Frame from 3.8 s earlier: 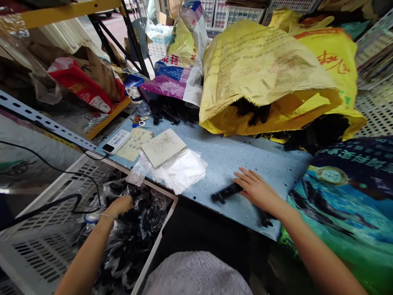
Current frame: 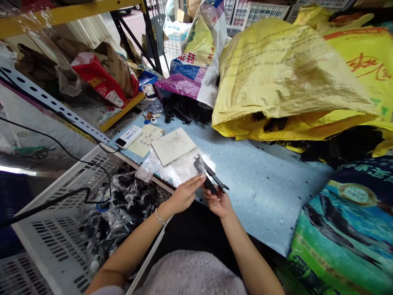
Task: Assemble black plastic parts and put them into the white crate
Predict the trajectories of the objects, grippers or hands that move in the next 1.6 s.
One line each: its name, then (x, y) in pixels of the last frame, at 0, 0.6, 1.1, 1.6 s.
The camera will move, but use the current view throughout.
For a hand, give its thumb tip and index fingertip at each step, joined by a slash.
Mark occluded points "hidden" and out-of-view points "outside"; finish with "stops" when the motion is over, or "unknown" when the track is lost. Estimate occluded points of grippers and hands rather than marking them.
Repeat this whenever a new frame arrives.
pair of long black plastic parts: (210, 175) (196, 191) hidden hidden
small clear plastic bag: (198, 167) (196, 182) hidden hidden
left hand: (192, 188)/(204, 175) (189, 220)/(211, 208) (128, 198)/(125, 202) unknown
right hand: (213, 184)/(206, 184) (200, 205)/(199, 202) (232, 173)/(230, 166) (275, 125)/(272, 130)

